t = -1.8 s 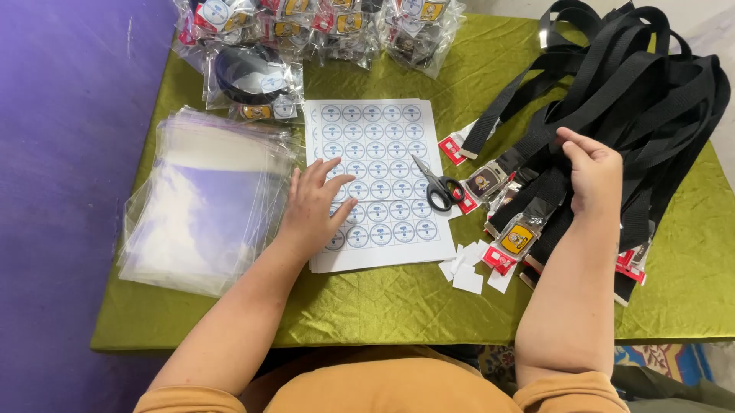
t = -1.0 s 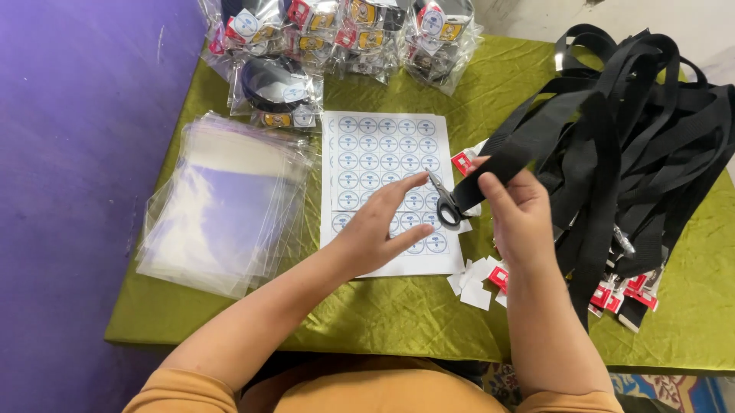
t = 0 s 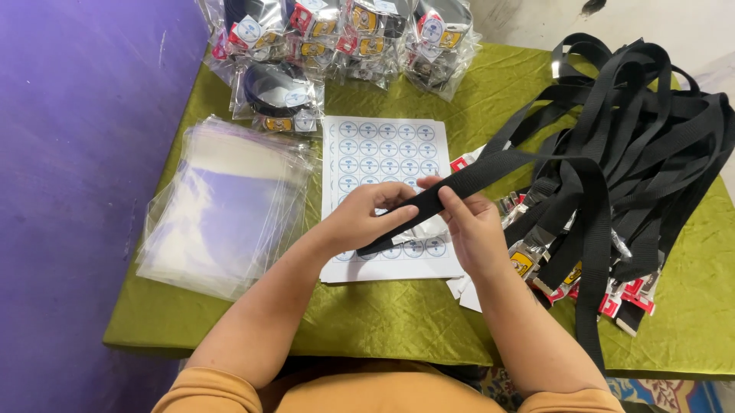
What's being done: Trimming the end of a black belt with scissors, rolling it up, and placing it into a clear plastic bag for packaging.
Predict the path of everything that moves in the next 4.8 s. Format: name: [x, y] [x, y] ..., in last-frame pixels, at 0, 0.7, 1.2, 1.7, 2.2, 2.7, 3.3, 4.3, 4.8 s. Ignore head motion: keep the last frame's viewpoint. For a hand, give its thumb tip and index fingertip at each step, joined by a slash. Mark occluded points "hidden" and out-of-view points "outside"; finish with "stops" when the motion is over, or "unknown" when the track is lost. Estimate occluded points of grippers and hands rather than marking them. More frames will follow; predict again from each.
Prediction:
black webbing belt with silver buckle and red tag: [482, 172] [429, 179] [409, 201] [301, 194] [346, 164] [328, 153] stops
left hand: [414, 210]/[423, 202] [349, 170]/[356, 173] [391, 198]/[388, 190] [414, 201]/[408, 166] [320, 156]/[322, 157] [266, 143]/[271, 150] [267, 145]/[268, 154] [276, 132]/[261, 154] [283, 137]/[268, 158]
right hand: [441, 188]/[430, 177] [488, 173]/[469, 161] [441, 188]/[428, 177] [436, 190]/[425, 181] [490, 169]/[480, 156] [501, 166]/[500, 151] [498, 166]/[497, 152] [514, 163]/[504, 148] [520, 162]/[510, 146]

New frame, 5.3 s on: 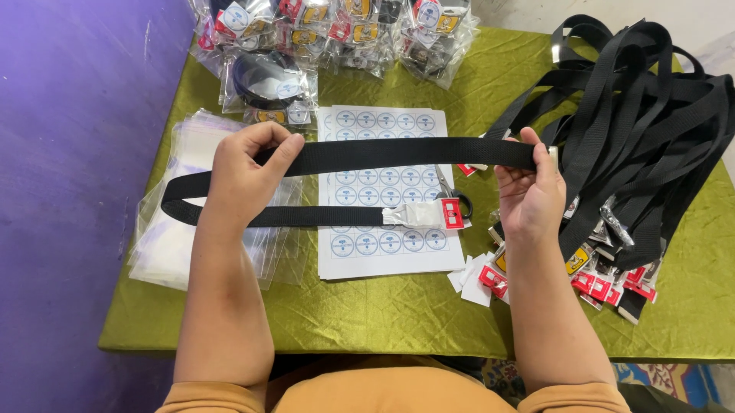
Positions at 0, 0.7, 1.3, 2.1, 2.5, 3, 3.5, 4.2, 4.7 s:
black webbing belt with silver buckle and red tag: [327, 156] [352, 168] [371, 175] [272, 213] [271, 213] [271, 212] [369, 193] [395, 249] [383, 168]
black-handled scissors: [451, 194] [451, 194] [451, 194] [453, 193] [461, 196] [463, 191] [456, 161] [459, 173] [408, 220]
left hand: [299, 137]/[294, 160] [341, 150]/[345, 163] [365, 174]/[365, 165] [354, 157]/[361, 153] [349, 149]/[356, 143] [348, 149]/[355, 143] [379, 170]/[384, 147] [420, 194]/[421, 174] [389, 177]/[382, 144]
right hand: [538, 148]/[526, 133] [563, 143]/[552, 131] [562, 142]/[550, 130] [469, 207]/[468, 201] [477, 203]/[476, 205] [466, 210]/[475, 204] [440, 191]/[438, 174] [437, 185]/[442, 175] [391, 250]/[404, 215]

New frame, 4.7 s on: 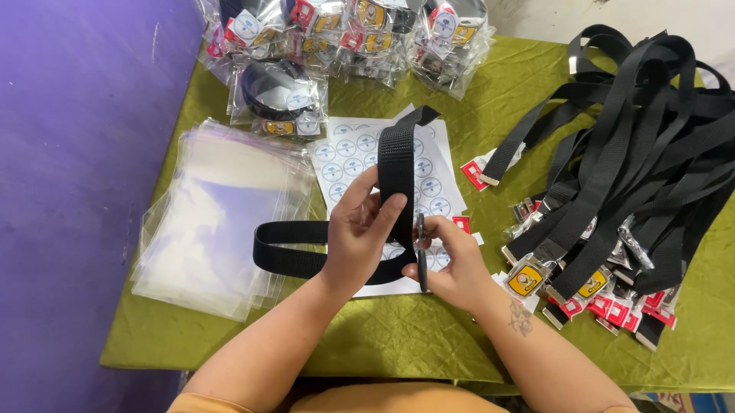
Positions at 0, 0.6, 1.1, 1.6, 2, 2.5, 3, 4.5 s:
black webbing belt with silver buckle and red tag: [397, 189] [410, 191] [417, 197] [417, 195] [407, 215] [399, 206] [408, 208] [391, 215]
black-handled scissors: [421, 243] [431, 238] [437, 235] [437, 234] [428, 234] [421, 233] [428, 235] [447, 211]
left hand: [404, 199]/[397, 164] [417, 215]/[410, 181] [422, 220]/[416, 187] [419, 218]/[413, 187] [390, 193]/[416, 189] [384, 182]/[382, 153] [398, 200]/[383, 164] [373, 190]/[345, 146]
right hand: [402, 271]/[416, 234] [405, 257]/[420, 243] [414, 248]/[423, 243] [414, 247]/[423, 247] [405, 251]/[423, 254] [402, 252]/[420, 252] [403, 261]/[426, 243] [423, 240]/[425, 212]

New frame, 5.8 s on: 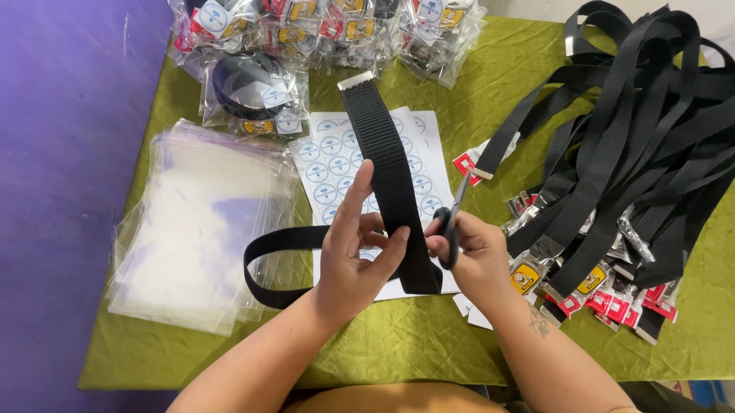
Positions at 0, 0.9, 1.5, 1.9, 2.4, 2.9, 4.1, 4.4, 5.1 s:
black webbing belt with silver buckle and red tag: [400, 218] [419, 247] [390, 208] [297, 208] [340, 178] [336, 131] [343, 134] stops
black-handled scissors: [450, 224] [519, 205] [575, 183] [476, 204] [460, 218] [436, 229] [428, 237] [426, 239] [436, 235]
left hand: [398, 232]/[358, 170] [419, 266]/[424, 178] [469, 312]/[479, 268] [328, 181]/[328, 141] [405, 215]/[388, 161] [370, 206]/[368, 176] [386, 209]/[387, 184] stops
right hand: [424, 237]/[426, 231] [469, 209]/[478, 196] [547, 176]/[547, 176] [460, 203]/[443, 204] [420, 233]/[428, 219] [411, 244]/[419, 229] [404, 254]/[419, 247] [399, 259]/[425, 240] [410, 245]/[421, 244]

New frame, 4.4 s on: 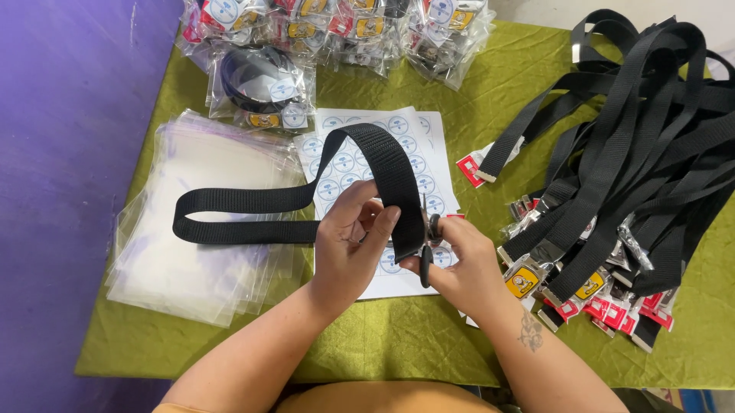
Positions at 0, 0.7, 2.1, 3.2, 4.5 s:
black webbing belt with silver buckle and red tag: [354, 131] [353, 131] [355, 136] [336, 142] [336, 142]
black-handled scissors: [428, 240] [439, 237] [447, 238] [427, 249] [436, 241]
left hand: [391, 211]/[392, 186] [390, 211]/[390, 187] [403, 217]/[383, 162] [374, 199]/[352, 157] [375, 205]/[337, 153]
right hand: [401, 259]/[427, 241] [413, 245]/[424, 245] [412, 252]/[421, 239] [400, 280]/[416, 246] [410, 254]/[422, 247]

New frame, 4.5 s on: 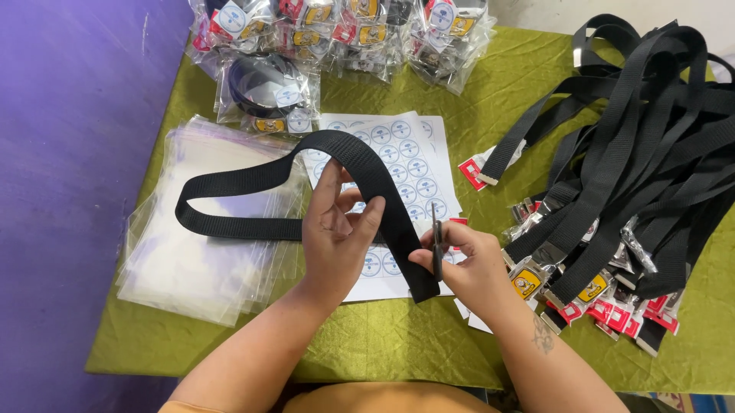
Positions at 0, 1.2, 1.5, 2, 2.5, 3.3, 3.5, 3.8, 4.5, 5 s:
black webbing belt with silver buckle and red tag: [339, 145] [351, 149] [350, 155] [339, 159] [359, 170] [352, 163] [364, 166] [371, 167] [365, 162] [374, 165]
black-handled scissors: [436, 241] [430, 243] [433, 250] [428, 245] [426, 252] [436, 238] [432, 240] stops
left hand: [377, 206]/[339, 155] [387, 206]/[351, 153] [385, 212]/[342, 156] [371, 195]/[354, 157] [395, 211]/[380, 167] [381, 203]/[371, 163] [398, 214]/[392, 173] [407, 216]/[404, 176] [386, 204]/[389, 172] [396, 210]/[400, 181]
right hand: [411, 254]/[423, 247] [407, 265]/[432, 254] [406, 262]/[423, 270] [405, 277]/[421, 248] [403, 272]/[430, 268] [410, 255]/[421, 238] [407, 265]/[429, 248] [409, 260]/[433, 256] [404, 271]/[431, 249] [406, 261]/[432, 265]

